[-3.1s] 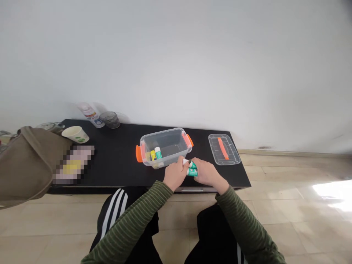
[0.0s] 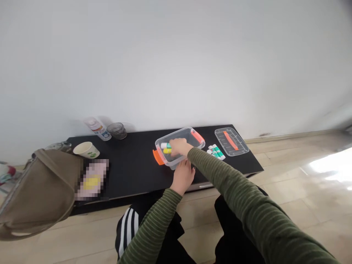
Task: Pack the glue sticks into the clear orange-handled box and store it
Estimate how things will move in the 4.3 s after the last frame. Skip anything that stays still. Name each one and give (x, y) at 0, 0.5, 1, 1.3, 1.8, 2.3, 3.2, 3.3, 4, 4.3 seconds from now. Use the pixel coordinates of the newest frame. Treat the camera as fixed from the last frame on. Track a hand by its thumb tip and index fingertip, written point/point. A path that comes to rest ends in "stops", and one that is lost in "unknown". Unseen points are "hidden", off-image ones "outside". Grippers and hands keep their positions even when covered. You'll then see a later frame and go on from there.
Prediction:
yellow glue stick: (168, 151) (204, 165) (216, 166) (226, 154) (221, 148) (220, 148) (218, 152) stops
green and white glue stick: (167, 146) (205, 159) (218, 161) (228, 148) (223, 144) (222, 145) (219, 145) (219, 145) (224, 145) (224, 145)
left hand: (192, 168)/(193, 161) (203, 152)/(201, 152) (213, 157)/(210, 158) (206, 151)/(206, 154) (207, 157)/(203, 154) (203, 160)/(204, 150) (198, 161)/(202, 152) (197, 160)/(200, 152) (202, 182)/(206, 184) (208, 186)/(214, 189)
right hand: (173, 156)/(172, 147) (203, 171)/(204, 159) (217, 172)/(216, 161) (224, 157)/(225, 150) (219, 150)/(223, 146) (215, 152)/(220, 148) (219, 152)/(216, 148) (219, 152)/(216, 149) (213, 178)/(208, 177) (210, 183)/(212, 184)

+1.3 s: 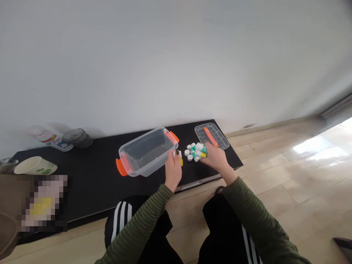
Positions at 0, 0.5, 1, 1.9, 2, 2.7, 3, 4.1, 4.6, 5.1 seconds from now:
yellow glue stick: (202, 155) (200, 147) (198, 147) (197, 151) (197, 151) (197, 151) (197, 151) (197, 152) (197, 152) (198, 144)
green and white glue stick: (203, 149) (201, 143) (200, 144) (197, 145) stops
yellow glue cap: (181, 162) hidden hidden (179, 158) (179, 158) (179, 158) (179, 158) hidden (178, 158) (175, 150)
left hand: (178, 154)/(181, 157) (185, 158)/(182, 155) (181, 161)/(182, 151) (176, 163)/(180, 152) (174, 163)/(178, 153) (176, 188)/(180, 190) (180, 194)/(186, 196) (181, 155)/(180, 160) (178, 162)/(179, 159) (176, 153)/(174, 150)
right hand: (201, 158)/(202, 149) (198, 149)/(203, 144) (194, 152)/(200, 147) (198, 151)/(195, 147) (199, 151)/(196, 148) (189, 182)/(185, 181) (186, 188)/(187, 188) (198, 151)/(200, 154) (198, 155)/(201, 157) (200, 150)/(201, 150)

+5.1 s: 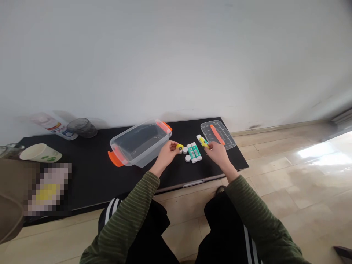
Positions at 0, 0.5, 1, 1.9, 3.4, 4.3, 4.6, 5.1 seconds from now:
yellow glue stick: (203, 142) (189, 150) (189, 151) (199, 145) (207, 146) stops
green and white glue stick: (204, 144) (204, 144) (204, 144) (204, 144) (203, 142) (193, 150) (193, 151) (189, 154)
yellow glue cap: (180, 147) (177, 142) (179, 145) (197, 141) (203, 143) stops
white glue cap: (188, 158) (188, 158) (188, 158) (188, 158) (182, 149) (181, 144) (181, 145) (183, 147)
left hand: (181, 149)/(179, 146) (179, 144)/(180, 140) (181, 146)/(181, 143) (186, 156)/(186, 153) (185, 150)/(183, 148) (180, 144)/(181, 140) (181, 145)/(181, 141) (185, 149)/(186, 145)
right hand: (206, 148)/(207, 148) (195, 155)/(194, 152) (196, 156)/(192, 150) (203, 151)/(204, 149) (206, 146)/(208, 144) (194, 154)/(191, 148) (193, 155)/(190, 148) (189, 159)/(188, 157)

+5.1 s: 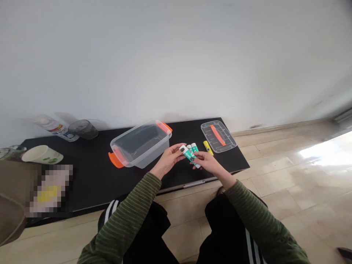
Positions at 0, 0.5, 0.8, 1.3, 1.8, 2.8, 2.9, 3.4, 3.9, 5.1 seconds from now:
green and white glue stick: (189, 155) (202, 146) (201, 147) (204, 147) stops
white glue cap: (183, 148) (200, 141) (200, 144) stops
white glue cap: hidden (180, 151) (180, 151) (180, 153) (177, 151) (182, 144) (182, 145) (183, 147) (194, 145) (196, 147)
left hand: (185, 149)/(187, 145) (177, 150)/(179, 144) (180, 155)/(184, 150) (179, 155)/(181, 152) (177, 153)/(178, 150) (179, 142)/(181, 140) (180, 143)/(182, 140) (182, 146)/(184, 142) (178, 150)/(181, 144) (177, 147)/(176, 146)
right hand: (190, 160)/(189, 158) (206, 150)/(207, 148) (204, 152)/(207, 148) (201, 150)/(200, 148) (198, 154)/(200, 154) (194, 154)/(193, 148) (193, 155)/(192, 148) (193, 157)/(190, 153) (196, 156)/(201, 154) (185, 159)/(188, 158)

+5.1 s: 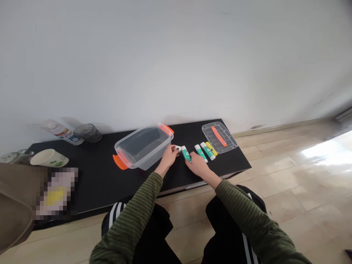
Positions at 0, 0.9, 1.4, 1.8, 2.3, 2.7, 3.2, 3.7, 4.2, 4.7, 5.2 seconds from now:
clear plastic box with orange latches: (143, 147) (143, 147) (143, 147) (148, 153) (167, 163) stops
green and white glue stick: (186, 154) (187, 157) (184, 155) (176, 153) (156, 178) (157, 181) (158, 177) stops
green and white glue stick: (201, 153) (201, 153) (201, 153) (201, 153) (201, 153) (201, 153) (201, 153) (198, 150) (158, 157) (163, 171) (164, 171)
white glue cap: (197, 147) (197, 147) (197, 147) (197, 147) (197, 147) (197, 147) (197, 147) (197, 144) (155, 150) (159, 165) (159, 166)
white glue cap: (179, 149) (181, 150) (178, 147) (169, 144) (150, 177) (152, 177) (151, 172) stops
left hand: (179, 148)/(177, 147) (182, 149)/(182, 146) (128, 142)/(122, 133) (128, 159)/(124, 154) (145, 173)/(139, 164) (146, 172)/(145, 157) (146, 169)/(146, 155) (144, 165)/(146, 152) stops
right hand: (187, 160)/(189, 158) (190, 163)/(187, 160) (187, 155)/(186, 158) (181, 156)/(180, 151) (164, 179)/(166, 174) (165, 187)/(164, 179) (204, 143)/(204, 142) (198, 152)/(204, 151) (161, 162)/(167, 160) (169, 173)/(171, 168) (179, 147)/(175, 143)

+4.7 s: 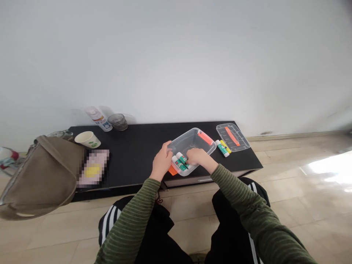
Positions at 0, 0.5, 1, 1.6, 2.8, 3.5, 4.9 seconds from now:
yellow glue stick: (226, 147) (226, 147) (226, 147) hidden (222, 145) (203, 137) (204, 152)
green and white glue stick: (222, 148) (222, 148) (219, 146) (202, 133) (189, 157) stops
yellow glue cap: (222, 142) (222, 142) (222, 142) hidden (220, 143) (203, 133) (203, 148)
white glue cap: (218, 142) (217, 142) (216, 142) (201, 126) (187, 151) stops
left hand: (169, 153)/(171, 142) (169, 152)/(170, 142) (169, 152)/(170, 142) (170, 152)/(171, 142) (170, 152)/(172, 142) (173, 151)/(175, 141) (174, 139)/(172, 140)
right hand: (187, 163)/(188, 159) (201, 139)/(196, 137) (221, 150)/(222, 146) (202, 140)/(203, 136) (223, 145)/(223, 141) (204, 144)/(204, 139) (233, 151)/(230, 151)

